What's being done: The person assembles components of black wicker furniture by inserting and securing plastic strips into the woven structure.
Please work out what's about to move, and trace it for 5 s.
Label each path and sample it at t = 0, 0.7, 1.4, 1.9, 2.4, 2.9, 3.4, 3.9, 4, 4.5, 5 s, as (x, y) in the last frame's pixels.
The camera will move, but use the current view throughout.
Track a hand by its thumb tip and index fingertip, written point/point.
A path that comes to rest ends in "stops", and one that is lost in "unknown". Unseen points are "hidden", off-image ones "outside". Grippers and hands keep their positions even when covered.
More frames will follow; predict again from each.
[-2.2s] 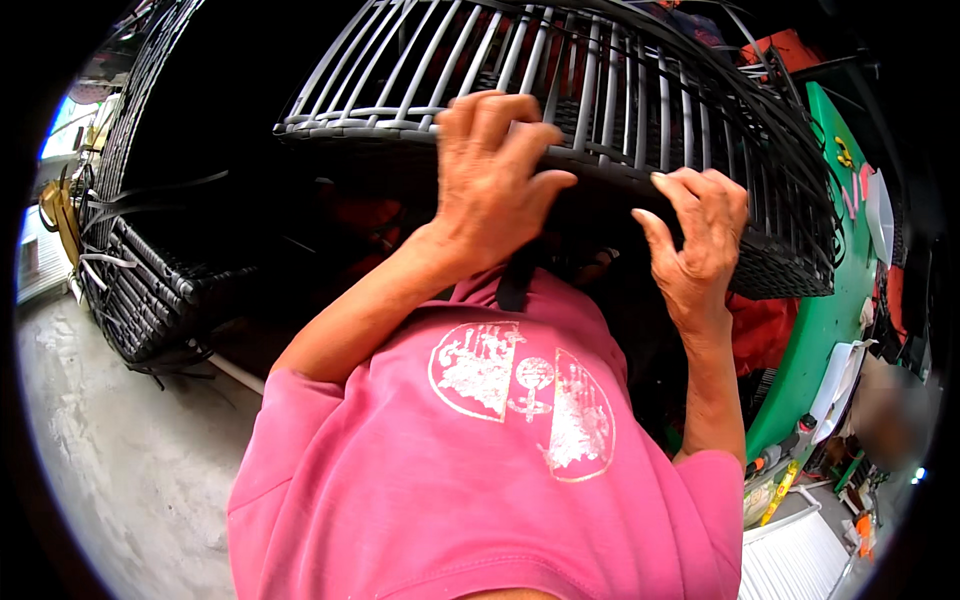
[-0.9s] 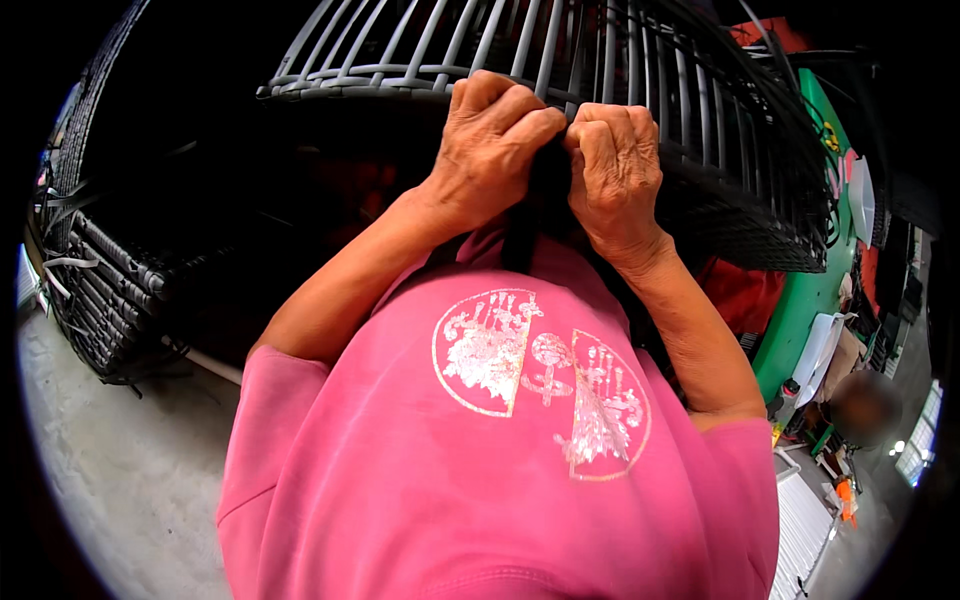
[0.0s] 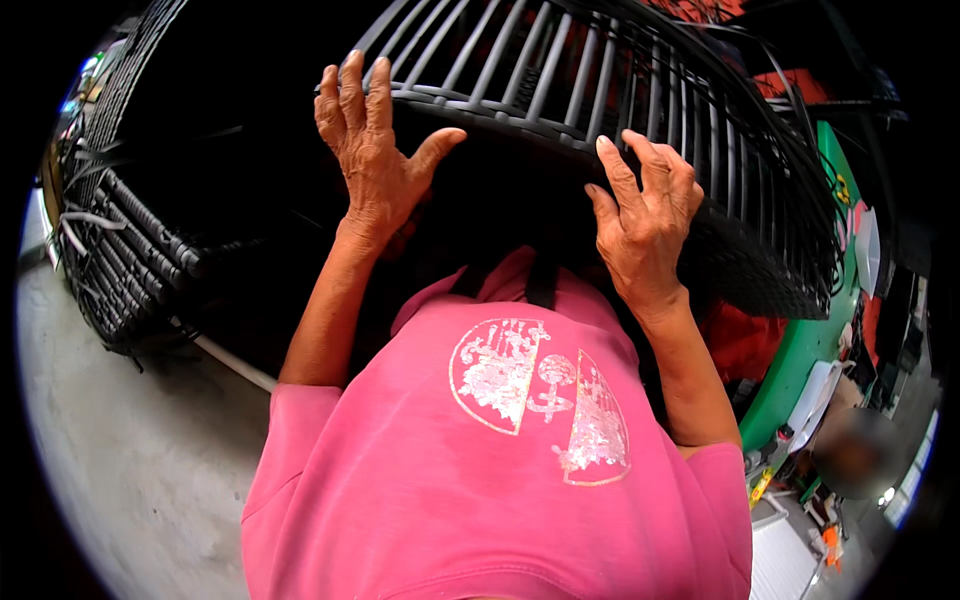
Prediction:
black wicker furniture frame: (593, 135) (543, 129) (546, 128) (496, 103) (471, 99) (456, 124) (426, 132) (437, 123) (439, 122) (491, 125) (530, 116)
black plastic wicker strip: hidden hidden (285, 81) (317, 84) (345, 89) (356, 100) (358, 121) (350, 102) (348, 96) (351, 84) (335, 94)
left hand: (465, 131)/(395, 62) (295, 83)/(357, 74) (309, 69)/(308, 70) (301, 89)/(324, 85) (346, 96)/(356, 86) (349, 101)/(360, 111) (354, 94)/(357, 119) (355, 93)/(359, 102) (350, 97)/(351, 98) (336, 97)/(347, 97) (329, 94)/(333, 98)
right hand: (595, 188)/(600, 142) (683, 227)/(726, 200) (672, 255)/(707, 232) (666, 138)/(663, 76) (369, 36)/(347, 34) (386, 52)/(355, 49) (383, 106)/(352, 85) (362, 90)/(354, 62) (362, 93)/(353, 63) (361, 98)/(349, 71) (355, 104)/(342, 80)

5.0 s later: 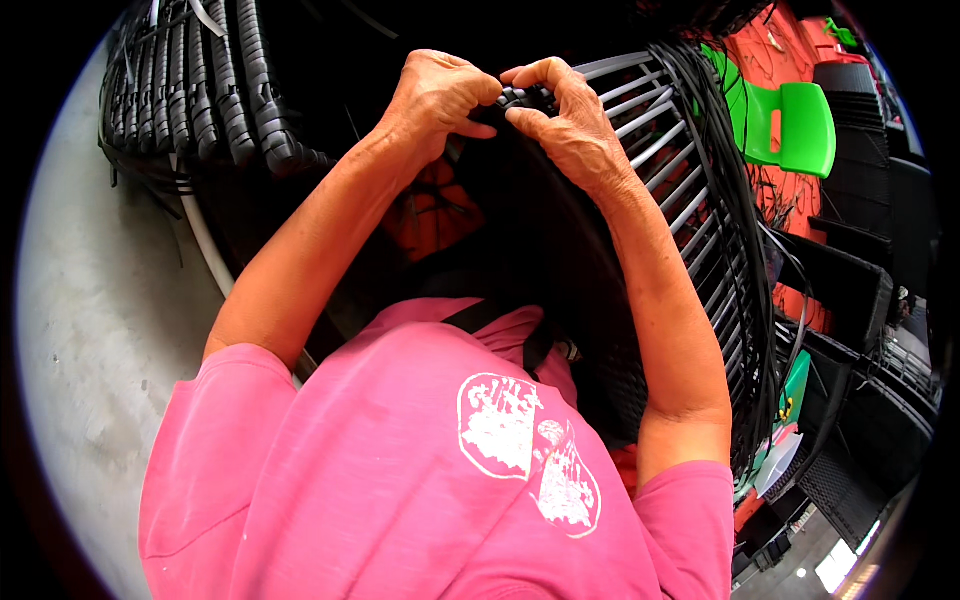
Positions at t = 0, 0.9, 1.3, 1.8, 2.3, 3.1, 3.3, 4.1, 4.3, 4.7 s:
black wicker furniture frame: (630, 247) (570, 217) (540, 205) (530, 189) (530, 191) (528, 187) (533, 188) (524, 184) stops
black plastic wicker strip: (502, 94) (468, 111) (508, 106) (521, 92) (491, 99) (476, 117) (472, 118) (463, 114) (452, 113) (435, 97)
left hand: (498, 90)/(498, 96) (456, 101)/(470, 100) (514, 124)/(529, 125) (518, 103)/(532, 107) (511, 108)/(520, 108) (499, 126)/(504, 123) (494, 127)/(499, 124) (437, 91)/(464, 101) (427, 95)/(454, 103) (436, 96)/(469, 95)
right hand: (508, 116)/(512, 83) (512, 137)/(502, 101) (537, 156)/(515, 115) (532, 157)/(509, 114) (528, 159)/(505, 117) (505, 151)/(532, 90) (510, 155)/(529, 96) (506, 155)/(531, 111) (514, 158)/(529, 118) (513, 146)/(530, 113)

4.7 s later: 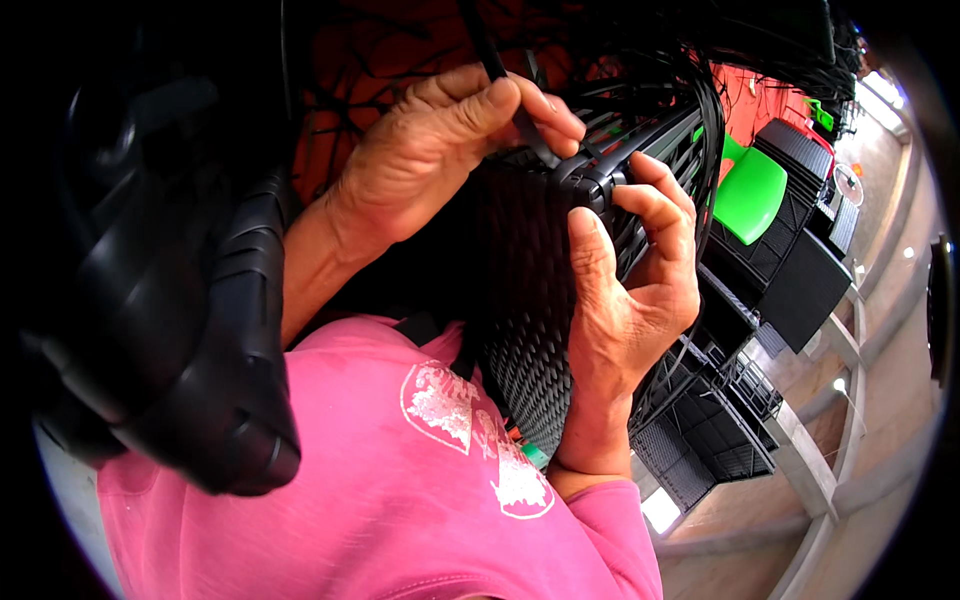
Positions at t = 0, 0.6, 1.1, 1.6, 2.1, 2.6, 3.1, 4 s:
black wicker furniture frame: (567, 292) (567, 298) (569, 299) (569, 302) (575, 292) (571, 301) (564, 309) (558, 320)
black plastic wicker strip: (502, 82) (529, 92) (530, 94) (514, 59) (515, 50) (437, 82) (413, 111) (488, 137)
left hand: (508, 86)/(557, 114) (576, 146)/(569, 164) (556, 170)/(566, 171) (573, 134)/(574, 138) (586, 114)/(585, 138) (523, 123)/(494, 139) (476, 111)/(478, 178) (508, 98)/(517, 136)
right hand: (568, 213)/(617, 193) (561, 212)/(614, 188) (564, 214)/(614, 190) (558, 211)/(608, 183) (555, 205)/(600, 180) (549, 215)/(597, 184) (551, 229)/(600, 201) (558, 222)/(594, 209)

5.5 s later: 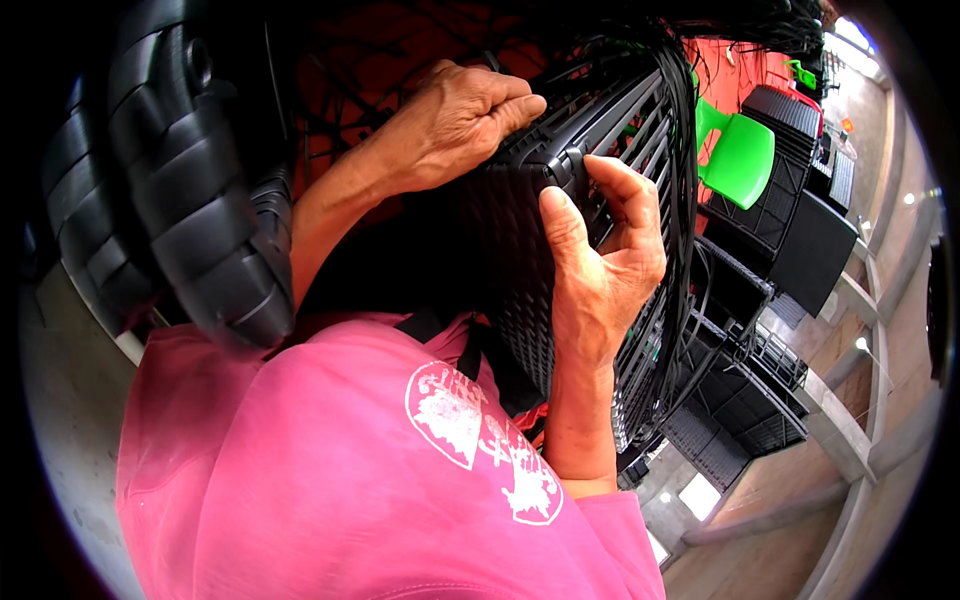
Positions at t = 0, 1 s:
black wicker furniture frame: (570, 270) (552, 278)
black plastic wicker strip: (518, 132) (499, 156)
left hand: (538, 106)/(515, 120) (490, 153)/(460, 174)
right hand: (536, 198)/(586, 167) (513, 213)/(563, 186)

